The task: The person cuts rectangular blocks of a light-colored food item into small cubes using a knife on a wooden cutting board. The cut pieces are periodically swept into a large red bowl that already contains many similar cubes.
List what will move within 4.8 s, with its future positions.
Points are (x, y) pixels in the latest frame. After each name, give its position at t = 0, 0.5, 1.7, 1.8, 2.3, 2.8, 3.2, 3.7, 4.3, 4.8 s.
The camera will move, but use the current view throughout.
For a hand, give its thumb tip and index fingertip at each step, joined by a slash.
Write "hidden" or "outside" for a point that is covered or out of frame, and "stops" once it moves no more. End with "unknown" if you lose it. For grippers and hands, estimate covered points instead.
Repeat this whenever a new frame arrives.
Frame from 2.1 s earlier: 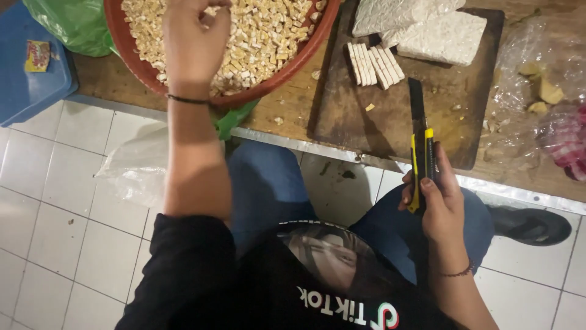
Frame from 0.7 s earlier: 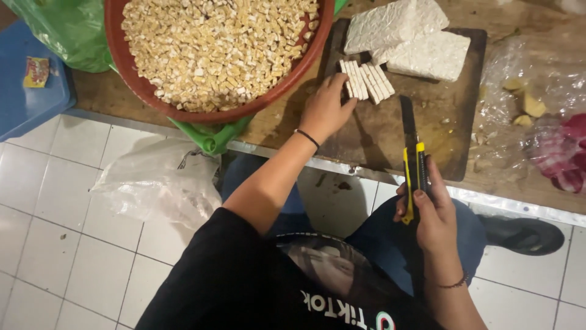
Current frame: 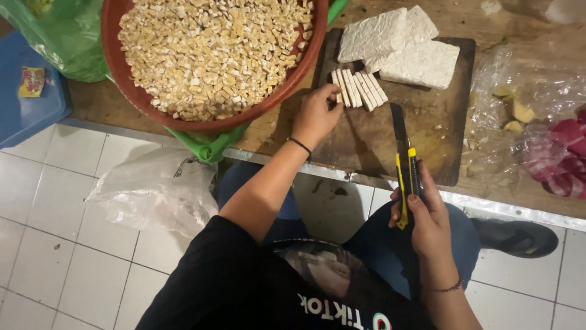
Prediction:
yellow and black utility knife: (405, 163) (402, 168) (323, 147) (324, 146) (325, 169) (311, 145) (318, 161) (316, 155) (309, 154) (318, 165)
thin tempeh slice: (337, 87) (336, 144) (307, 128) (310, 128) (302, 135) (300, 131) (304, 131) (298, 134) stops
left hand: (341, 104)/(339, 91) (322, 155)/(328, 144) (313, 131)/(312, 122) (315, 132)/(314, 123) (309, 138)/(307, 128) (308, 132)/(305, 125) (311, 133)/(308, 127) (305, 136)/(302, 128) (305, 133)/(302, 128) (303, 139)/(299, 126)
right hand: (411, 197)/(421, 163) (409, 200)/(418, 167) (328, 179)/(329, 152) (330, 180)/(331, 152) (330, 204)/(332, 175) (316, 180)/(319, 152) (323, 197)/(326, 168) (321, 192)/(324, 163) (313, 190)/(317, 161) (323, 202)/(327, 172)

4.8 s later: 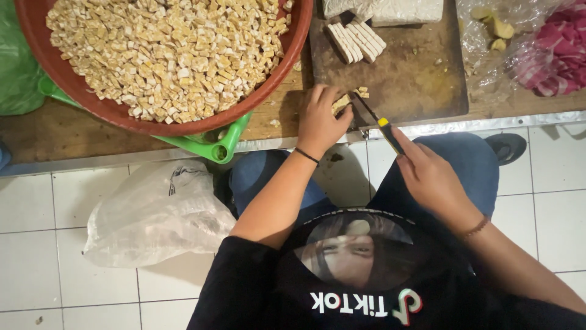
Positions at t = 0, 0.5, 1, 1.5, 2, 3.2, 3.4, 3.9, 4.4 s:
yellow and black utility knife: (383, 125) (363, 114) (381, 134) (362, 114) (371, 128) (372, 135) (384, 133) (356, 114) (372, 134)
right hand: (399, 159)/(396, 128) (378, 149)/(374, 118) (397, 168)/(392, 136) (381, 148)/(375, 117) (387, 163)/(382, 131) (390, 169)/(384, 138) (400, 168)/(395, 137) (375, 148)/(368, 117) (389, 169)/(383, 137)

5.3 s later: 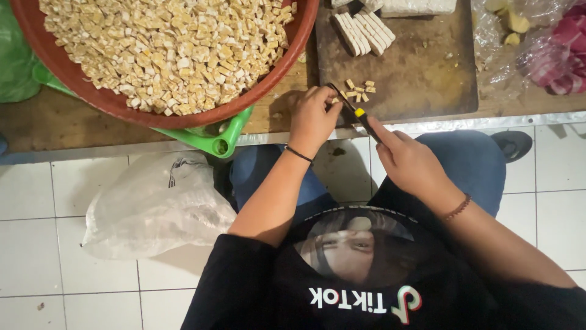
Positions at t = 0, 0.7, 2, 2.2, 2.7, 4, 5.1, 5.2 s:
yellow and black utility knife: (360, 114) (364, 119) (359, 113) (360, 117) (375, 126) (439, 136) (452, 140) (453, 141)
thin tempeh slice: (347, 35) (347, 35) (347, 35) (347, 35) (347, 35) (347, 35) (359, 31) (359, 32)
small pile of tempeh cubes: (361, 91) (361, 91) (361, 91) (361, 91) (361, 91) (386, 86) (388, 78) (388, 78)
left hand: (341, 105)/(334, 98) (338, 106)/(331, 99) (340, 104)/(335, 100) (340, 104)/(335, 100) (338, 106)/(332, 103) (388, 97)/(387, 74) (386, 57)/(381, 34) (385, 58)/(381, 34)
right hand: (381, 149)/(372, 118) (385, 155)/(377, 124) (379, 148)/(371, 117) (380, 151)/(371, 122) (393, 163)/(388, 129) (455, 172)/(452, 142) (465, 173)/(465, 144) (466, 174)/(466, 144)

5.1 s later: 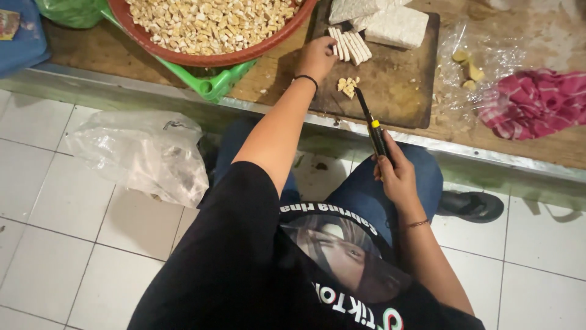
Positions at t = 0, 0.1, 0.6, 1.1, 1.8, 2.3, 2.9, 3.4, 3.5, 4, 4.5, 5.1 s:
yellow and black utility knife: (375, 126) (375, 127) (365, 127) (351, 101) (337, 100) (339, 112) (326, 92) (339, 113) (339, 110) (327, 94) (329, 98) (339, 105)
thin tempeh slice: (333, 43) (334, 44) (325, 76) (324, 84) (321, 93) (322, 93) (317, 94) (319, 98) (318, 100) (316, 95) stops
left hand: (339, 54)/(339, 37) (338, 55)/(339, 36) (311, 75)/(310, 68) (325, 77)/(325, 66) (322, 84)/(322, 81) (322, 87)/(321, 83) (318, 87)/(318, 81) (319, 91)/(317, 77) (317, 94)/(315, 78) (317, 90)/(316, 83) (319, 87)/(318, 81) (317, 92)/(314, 81)
right hand: (381, 158)/(385, 133) (382, 159)/(386, 134) (374, 157)/(376, 132) (361, 131)/(362, 107) (343, 129)/(342, 103) (347, 142)/(347, 116) (334, 125)/(333, 97) (346, 143)/(346, 116) (347, 141)/(346, 115) (335, 126)/(334, 97) (336, 130)/(335, 103) (346, 137)/(345, 110)

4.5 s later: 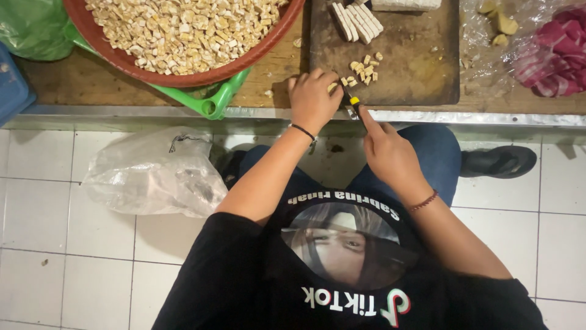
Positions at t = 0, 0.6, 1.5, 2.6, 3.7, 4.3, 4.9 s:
yellow and black utility knife: (354, 103) (369, 111) (363, 119) (357, 115) (356, 113) (347, 102) (357, 118)
left hand: (338, 87)/(336, 79) (336, 92)/(331, 81) (337, 91)/(332, 79) (334, 91)/(331, 85) (332, 90)/(329, 82) stops
right hand: (368, 137)/(363, 108) (382, 146)/(376, 116) (377, 151)/(372, 123) (373, 148)/(367, 119) (369, 146)/(364, 117) (363, 135)/(356, 105) (372, 151)/(366, 123)

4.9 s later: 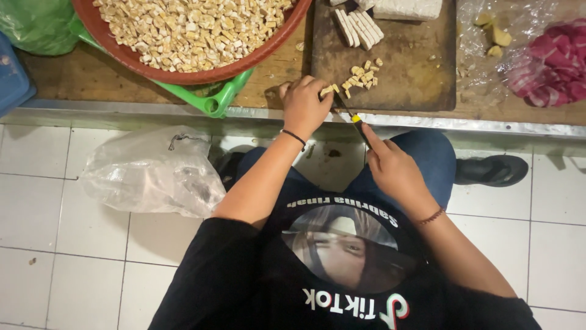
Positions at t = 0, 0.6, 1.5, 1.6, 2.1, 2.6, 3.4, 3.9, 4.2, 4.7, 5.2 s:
yellow and black utility knife: (356, 120) (343, 106) (352, 110) (345, 107) (346, 114) (348, 112) (362, 115) (396, 112) (410, 117) (420, 104) (419, 96)
small pile of tempeh cubes: (362, 76) (362, 76) (362, 76) (362, 76) (362, 76) (362, 76) (362, 76) (362, 79) (374, 74) (379, 59) (374, 47)
left hand: (331, 93)/(326, 87) (327, 95)/(324, 89) (327, 95)/(321, 89) (325, 95)/(321, 90) (325, 95)/(320, 89) (323, 97)/(319, 90) (325, 95)/(322, 90) (357, 103)/(347, 67) (380, 88)/(385, 57) (382, 63)/(381, 49) (377, 37)/(373, 33)
right hand: (371, 153)/(365, 125) (358, 138)/(352, 109) (367, 143)/(361, 114) (361, 141)/(355, 111) (362, 146)/(354, 117) (364, 146)/(357, 118) (379, 146)/(373, 118) (405, 147)/(407, 118) (416, 147)/(420, 121) (422, 132)/(428, 107) (421, 125)/(427, 100)

